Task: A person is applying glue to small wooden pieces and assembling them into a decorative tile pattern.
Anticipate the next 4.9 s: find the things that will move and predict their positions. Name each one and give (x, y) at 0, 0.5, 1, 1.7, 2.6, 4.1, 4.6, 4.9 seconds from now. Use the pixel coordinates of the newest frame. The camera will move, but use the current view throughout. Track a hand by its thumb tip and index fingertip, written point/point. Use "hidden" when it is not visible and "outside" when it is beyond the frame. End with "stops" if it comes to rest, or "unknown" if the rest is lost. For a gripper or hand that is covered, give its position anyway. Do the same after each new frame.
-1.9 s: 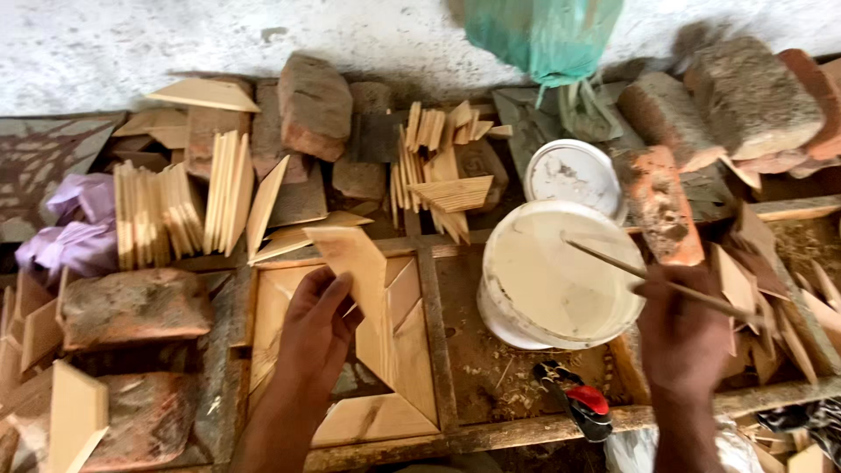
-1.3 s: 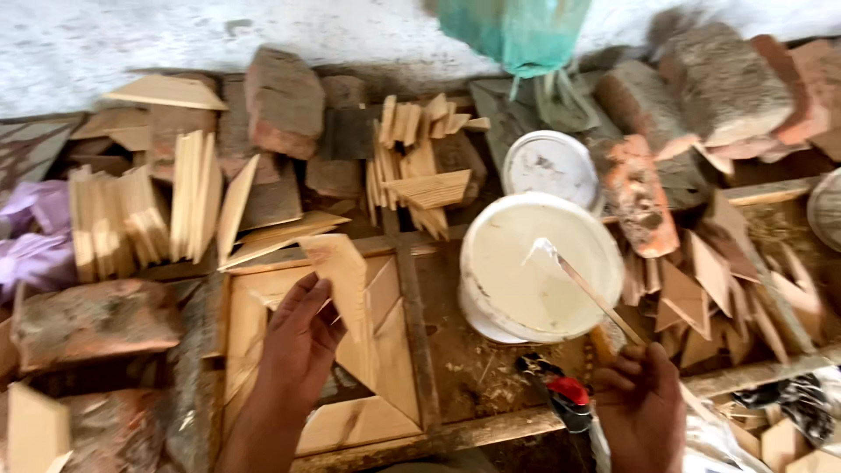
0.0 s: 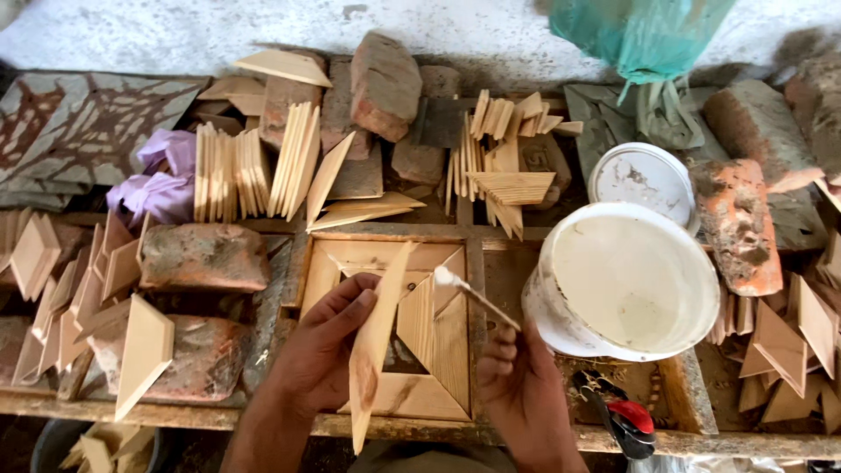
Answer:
long wooden glue stick: (497, 313) (456, 333) (465, 362) (495, 359) (652, 305) (662, 298) stops
trapezoid wood piece with dark knot: (376, 344) (353, 375) (362, 354) (377, 359) (380, 321) (347, 319) (355, 312) (357, 310)
left hand: (371, 297)/(380, 291) (346, 329)/(361, 322) (337, 314)/(350, 302) (356, 319)/(376, 305) (360, 356)/(356, 344) (390, 421)/(379, 424) (352, 355)/(343, 318) (349, 349)/(344, 316)
right hand: (529, 324)/(511, 323) (493, 321)/(486, 339) (508, 353)/(493, 361) (548, 371)/(516, 352) (657, 407)/(654, 410) (356, 321)/(370, 331) (381, 306)/(370, 290) (387, 305)/(373, 288)

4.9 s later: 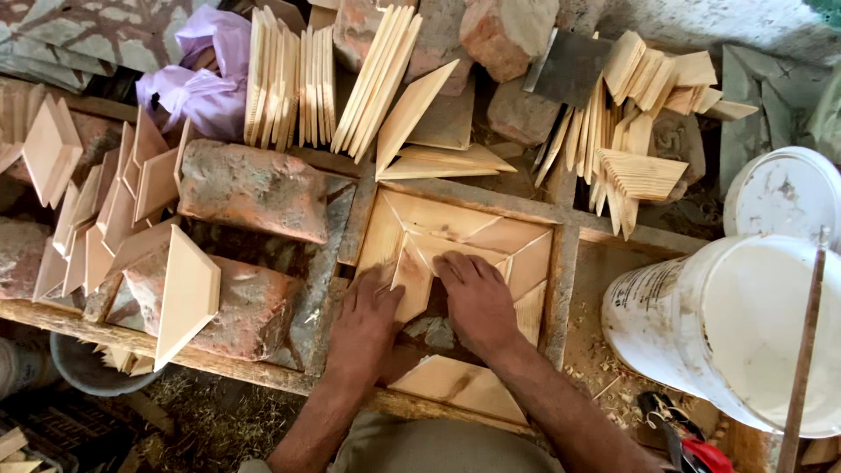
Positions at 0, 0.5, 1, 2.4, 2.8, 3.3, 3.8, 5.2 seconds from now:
plain pale trapezoid wood piece: (185, 294) (185, 294) (185, 294) (185, 294) (185, 294) (188, 272) (295, 312) (456, 360)
left hand: (399, 324)/(400, 288) (396, 324)/(395, 296) (397, 325)/(396, 294) (402, 245)/(409, 217) (400, 246)/(407, 221) (238, 299)/(192, 273) (349, 361)/(303, 313) (479, 455)/(466, 406)
right hand: (451, 287)/(438, 263) (473, 294)/(468, 277) (494, 305)/(481, 235) (483, 311)/(481, 238) (473, 342)/(469, 319) (540, 424)/(534, 401) (474, 438)/(467, 409) (496, 387)/(497, 358)

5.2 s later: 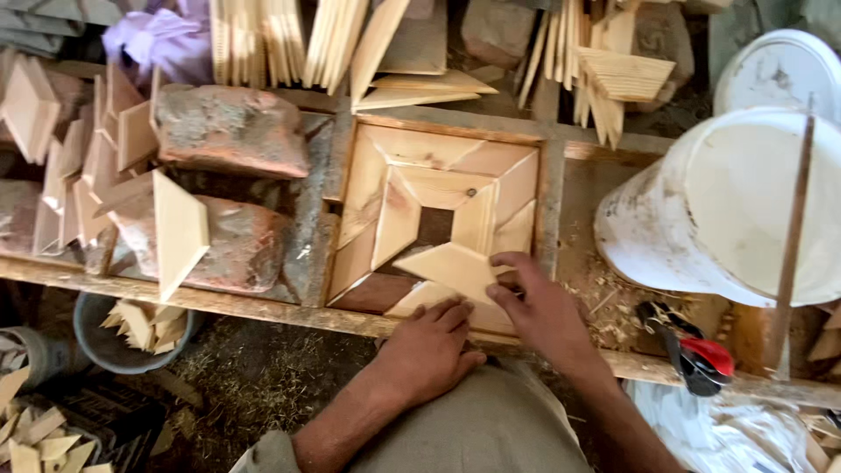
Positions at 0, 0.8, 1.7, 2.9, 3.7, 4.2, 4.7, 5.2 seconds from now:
plain pale trapezoid wood piece: (453, 271) (423, 264) (424, 260) (442, 262) (430, 261) (419, 265) (428, 255) (552, 450)
left hand: (483, 357)/(469, 318) (477, 356)/(467, 311) (442, 350)/(446, 322) (425, 310)/(417, 246) (414, 331)/(438, 310) (440, 357)/(444, 305) (443, 364)/(437, 318) (542, 472)/(552, 408)
right hand: (493, 287)/(493, 263) (463, 288)/(458, 257) (462, 279)/(461, 260) (488, 321)/(505, 258) (486, 325)/(504, 261) (449, 279)/(446, 249) (427, 240)/(426, 235) outside

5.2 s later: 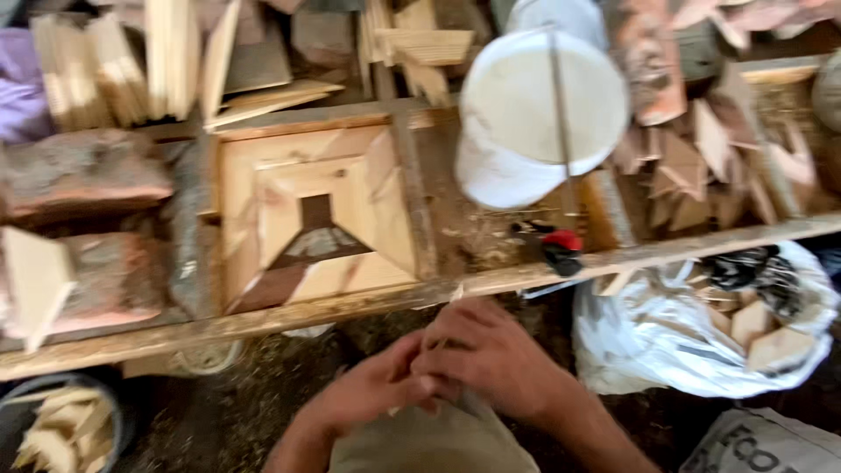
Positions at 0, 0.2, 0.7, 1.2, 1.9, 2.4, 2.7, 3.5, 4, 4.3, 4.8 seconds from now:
long wooden glue stick: (562, 125) (562, 125) (562, 125) (562, 125) (562, 125) (562, 125) (562, 125) (562, 125) (709, 45) (676, 78) (634, 175)
plain pale trapezoid wood piece: (444, 344) (486, 332) (505, 325) (499, 332) (502, 341) (492, 340) (489, 349) (391, 318) (378, 283) (360, 263) (361, 224)
red and black hand plane: (555, 247) (555, 247) (536, 296) (519, 320) (559, 288) (509, 253) (511, 294) (553, 239) stops
left hand: (431, 358)/(445, 316) (513, 372)/(482, 330) (521, 347)/(502, 333) (519, 336)/(508, 330) (498, 330)/(497, 313) (480, 315)/(493, 322) (478, 313)/(488, 321) (356, 313)/(368, 290) (334, 263)/(333, 263) (310, 242)/(308, 241) (325, 213)/(323, 211)
right hand: (427, 358)/(416, 360) (546, 271)/(555, 242) (536, 317)/(549, 300) (516, 325)/(527, 314) (554, 305)/(571, 287) (507, 272)/(518, 258) (509, 305)/(524, 289) (628, 156)/(624, 142) (675, 30)/(664, 24) (696, 70)/(694, 47) (645, 166)/(650, 178)

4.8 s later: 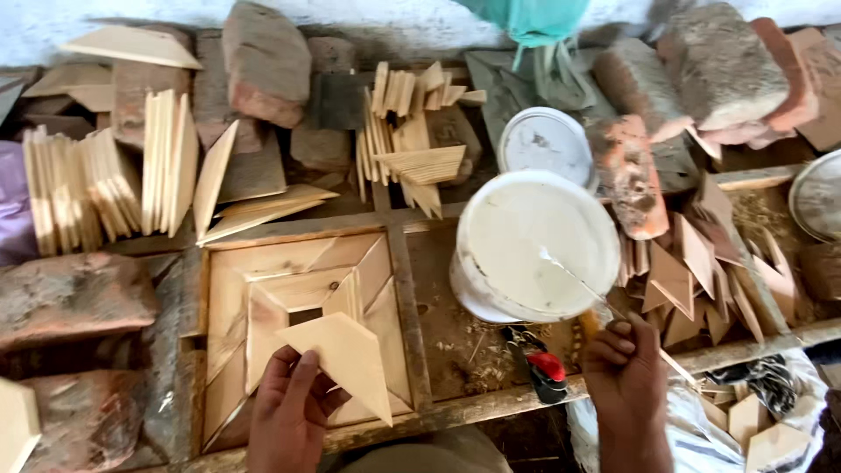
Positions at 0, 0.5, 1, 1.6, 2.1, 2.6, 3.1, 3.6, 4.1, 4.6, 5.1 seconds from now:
long wooden glue stick: (618, 315) (602, 348) (496, 355) (491, 410) (505, 338) (490, 387) (514, 357) (444, 354) (582, 304) (691, 272) (628, 321)
plain pale trapezoid wood piece: (347, 357) (369, 335) (400, 386) (391, 364) (405, 382) (391, 389) (394, 404) (364, 312) (340, 338) (302, 297) (337, 296)
left hand: (309, 358)/(308, 352) (349, 341)/(346, 340) (374, 374)/(386, 357) (366, 363)/(365, 366) (375, 371)/(383, 355) (381, 386)/(402, 348) (379, 402)/(411, 362) (352, 334)/(337, 340) (327, 362)/(318, 348) (285, 303)/(278, 294) (315, 297)/(312, 289)
right hand: (629, 313)/(634, 326) (613, 353)/(614, 355) (531, 345)/(513, 357) (529, 382)/(506, 395) (533, 369)/(511, 351) (517, 372)/(504, 389) (534, 363)/(520, 365) (398, 356)/(423, 301) (525, 306)/(507, 308) (723, 255)/(687, 256) (623, 309)/(628, 321)

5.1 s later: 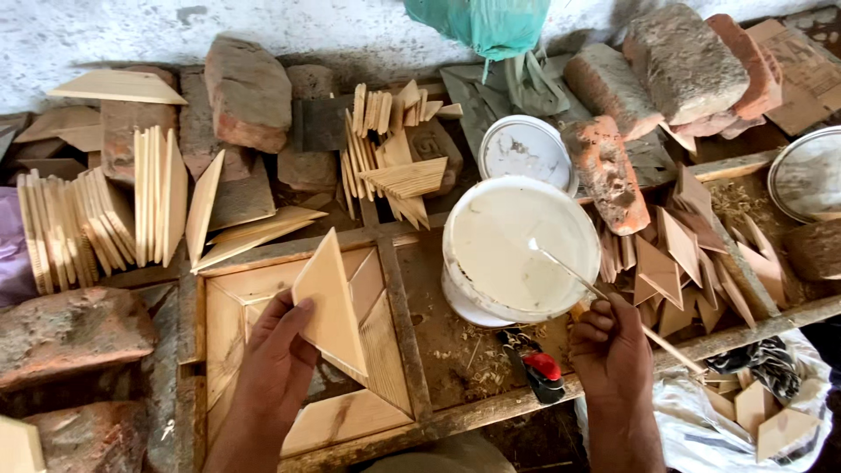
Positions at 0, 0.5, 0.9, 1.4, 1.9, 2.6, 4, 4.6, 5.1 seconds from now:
long wooden glue stick: (615, 306) (493, 273) (495, 289) (456, 348) (612, 291) (548, 259) stops
plain pale trapezoid wood piece: (330, 302) (353, 358) (345, 365) (331, 314) (286, 295) (331, 338) (295, 381) (303, 380) (303, 380)
left hand: (308, 305)/(306, 298) (332, 336)/(358, 318) (327, 351)/(361, 324) (310, 313)/(337, 300) (267, 309)/(262, 308) (315, 351)/(311, 320) (347, 465)/(330, 423) (349, 465)/(332, 432) (338, 422)/(343, 412)
right hand: (609, 295)/(614, 306) (524, 272)/(509, 280) (509, 288)/(491, 297) (472, 329)/(457, 350) (581, 298)/(584, 294) (389, 361)/(378, 313) (336, 400)/(316, 370) (372, 421)/(358, 356) (372, 416)/(348, 356)

